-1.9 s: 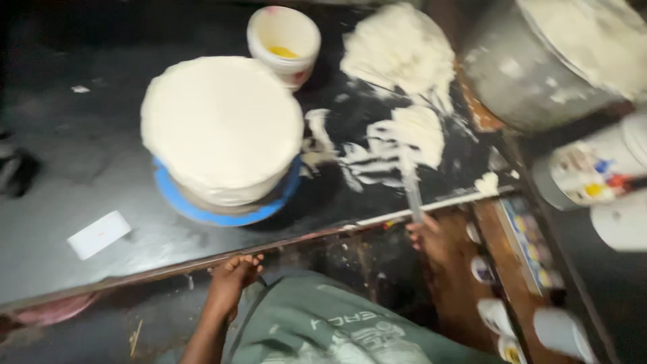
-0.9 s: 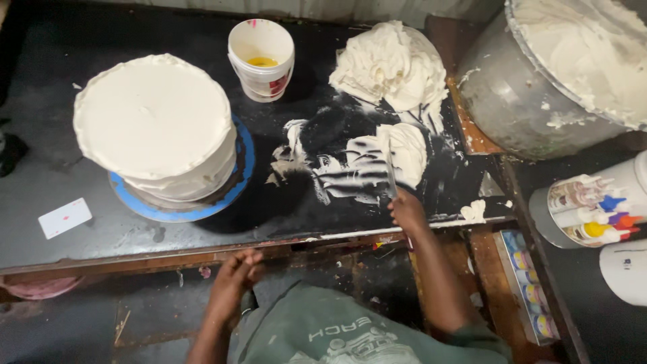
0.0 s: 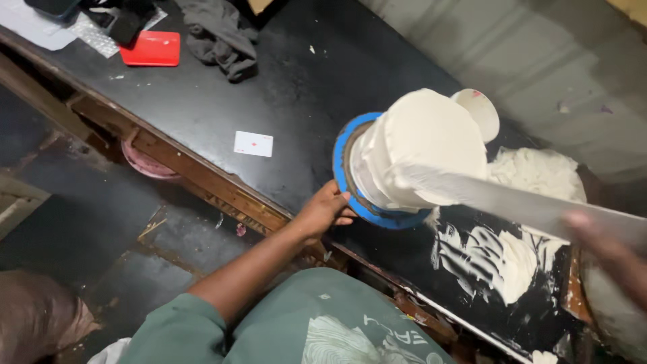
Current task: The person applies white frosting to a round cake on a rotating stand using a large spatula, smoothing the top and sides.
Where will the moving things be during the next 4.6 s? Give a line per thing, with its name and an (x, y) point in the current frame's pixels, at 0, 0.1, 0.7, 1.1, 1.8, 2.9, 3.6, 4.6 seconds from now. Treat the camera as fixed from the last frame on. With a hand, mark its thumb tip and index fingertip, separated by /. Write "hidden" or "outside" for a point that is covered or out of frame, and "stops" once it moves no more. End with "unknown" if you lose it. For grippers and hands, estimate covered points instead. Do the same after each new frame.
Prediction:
long metal spatula with maroon handle: (476, 211) (475, 194) (400, 158) (408, 173) (396, 143) (417, 180) (414, 179) (425, 171)
left hand: (349, 192)/(356, 188) (350, 196)/(358, 190) (366, 212)/(374, 216) (356, 191)/(365, 195) (367, 206)/(370, 215) (351, 189)/(357, 188) (350, 189)/(354, 188) (335, 165)/(341, 157)

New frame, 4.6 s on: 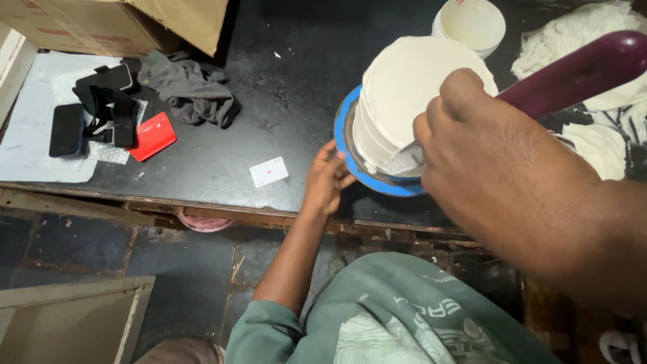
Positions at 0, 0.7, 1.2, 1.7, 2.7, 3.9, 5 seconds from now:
long metal spatula with maroon handle: (417, 157) (577, 234) (591, 253) (590, 262) (601, 237) (392, 191) (407, 178)
white frosted cake on blue turntable: (409, 111) (418, 118) (403, 117) (391, 117) (404, 118) (431, 122) (450, 126)
left hand: (346, 161)/(349, 149) (348, 157)/(357, 155) (338, 160)/(344, 151) (360, 187)/(370, 175) (393, 185)/(406, 182) (394, 182)/(408, 174) (390, 171)/(404, 163)
right hand: (510, 179)/(514, 143) (646, 231)/outside (567, 286)/(562, 279) (593, 293)/(583, 279) (595, 266)/(589, 246) (448, 190)/(399, 165) (445, 167)/(435, 157)

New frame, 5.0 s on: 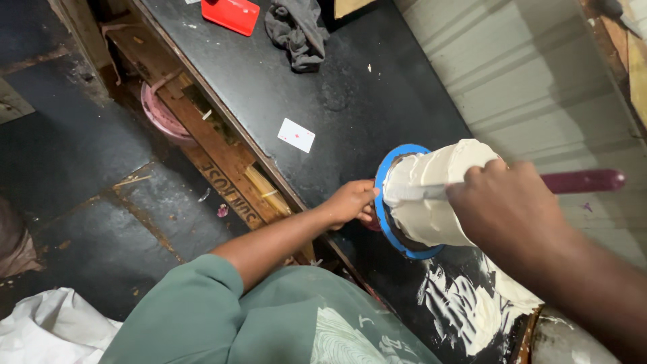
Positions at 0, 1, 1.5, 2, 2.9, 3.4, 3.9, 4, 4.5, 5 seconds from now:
long metal spatula with maroon handle: (435, 192) (433, 193) (431, 184) (434, 189) (435, 119) outside outside outside (435, 362) (482, 315)
white frosted cake on blue turntable: (440, 195) (438, 193) (436, 196) (439, 195) (422, 184) (436, 187) (436, 187) (436, 187) (436, 187) (402, 169)
left hand: (377, 190)/(387, 194) (376, 180)/(384, 179) (378, 196)/(379, 198) (382, 219)/(386, 222) (368, 179)/(372, 185) (331, 211)/(335, 212) (346, 272)/(346, 274) (347, 281)/(348, 282) (332, 299)/(331, 295) (355, 228)/(358, 224)
right hand: (472, 202)/(464, 193) (473, 213)/(455, 193) (462, 201)/(460, 183) (470, 211)/(465, 198) (475, 159)/(473, 131) outside outside outside outside (486, 362)/(490, 336)

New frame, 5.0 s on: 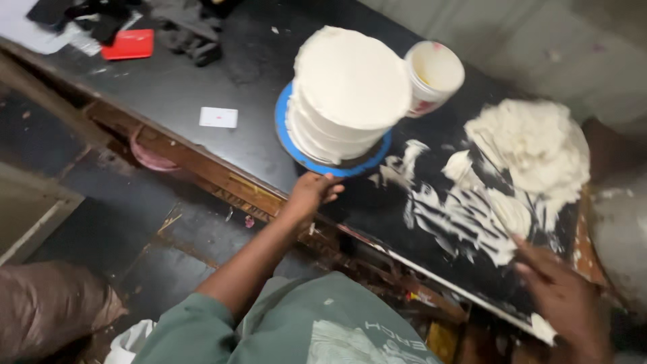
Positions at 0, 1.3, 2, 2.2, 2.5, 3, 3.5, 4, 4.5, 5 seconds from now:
long metal spatula with maroon handle: (500, 222) (348, 133) (346, 132) (340, 129) (335, 119) (350, 133) (345, 123) (365, 49) (512, 290) (525, 328)
white frosted cake on blue turntable: (344, 99) (398, 133) (396, 138) (397, 140) (401, 139) (407, 134) (396, 121) (395, 125) (373, 118) (373, 118)
left hand: (331, 176)/(338, 174) (342, 165)/(353, 169) (335, 153)/(349, 159) (337, 154)/(349, 159) (355, 186)/(363, 195) (353, 171)/(360, 177) (334, 142)/(342, 147) (328, 147)/(340, 152) (312, 196)/(321, 199) (361, 237)/(368, 240)
right hand: (519, 271)/(518, 243) (382, 133)/(370, 121) (387, 138)/(366, 125) (375, 131)/(359, 118) (364, 120)/(353, 103) (384, 144)/(375, 126) (375, 135)/(374, 120) (427, 88)/(401, 56) (495, 310)/(496, 303) (500, 363)/(515, 348)

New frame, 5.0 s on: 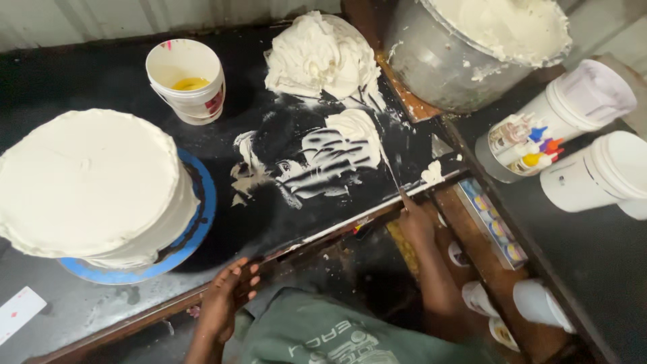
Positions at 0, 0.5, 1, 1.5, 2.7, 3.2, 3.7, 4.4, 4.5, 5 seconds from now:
long metal spatula with maroon handle: (392, 177) (379, 162) (350, 181) (327, 168) (86, 272) (90, 276) (101, 275) (57, 285) (62, 283) (65, 284)
white frosted cake on blue turntable: (101, 194) (101, 194) (101, 194) (131, 188) (170, 178) (170, 180) (168, 181) (169, 177) (172, 173) (161, 172)
left hand: (235, 271)/(246, 261) (256, 269)/(258, 259) (187, 249)/(196, 238) (137, 275)/(142, 260) (164, 257)/(177, 239) (166, 254)/(178, 244) (152, 253)/(165, 240) (174, 249)/(195, 245) (171, 245)/(191, 241) (177, 248)/(189, 237)
right hand: (402, 213)/(400, 194) (397, 183)/(389, 167) (359, 197)/(349, 182) (396, 164)/(353, 154) (105, 253)/(81, 244) (114, 259)/(87, 249) (135, 260)/(104, 253) (75, 268)/(51, 254) (95, 269)/(62, 258) (101, 272)/(78, 260)

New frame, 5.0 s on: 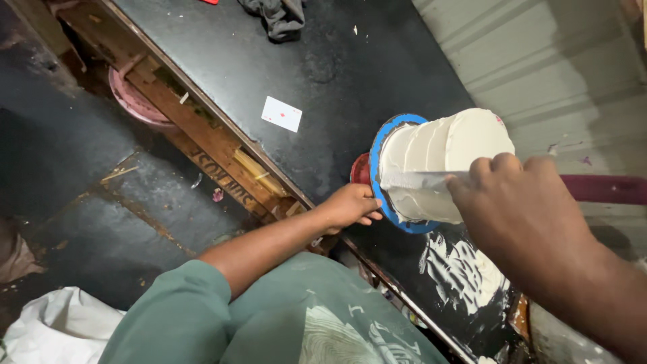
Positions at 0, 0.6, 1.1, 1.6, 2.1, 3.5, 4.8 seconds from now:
long metal spatula with maroon handle: (437, 181) (441, 178) (439, 159) (440, 183) (435, 170) (441, 187) (442, 184)
white frosted cake on blue turntable: (441, 169) (443, 161) (439, 173) (437, 157) (431, 164) stops
left hand: (380, 201)/(385, 204) (374, 172)/(378, 177) (383, 206)/(386, 213) (368, 169)/(374, 175) (366, 182)/(371, 184) (358, 166)/(362, 164) (356, 163)/(360, 156)
right hand: (481, 212)/(468, 188) (485, 207)/(481, 190) (468, 174)/(481, 170) (481, 214)/(482, 196) (479, 205)/(487, 196) (479, 228)/(485, 211) (477, 235)/(489, 205)

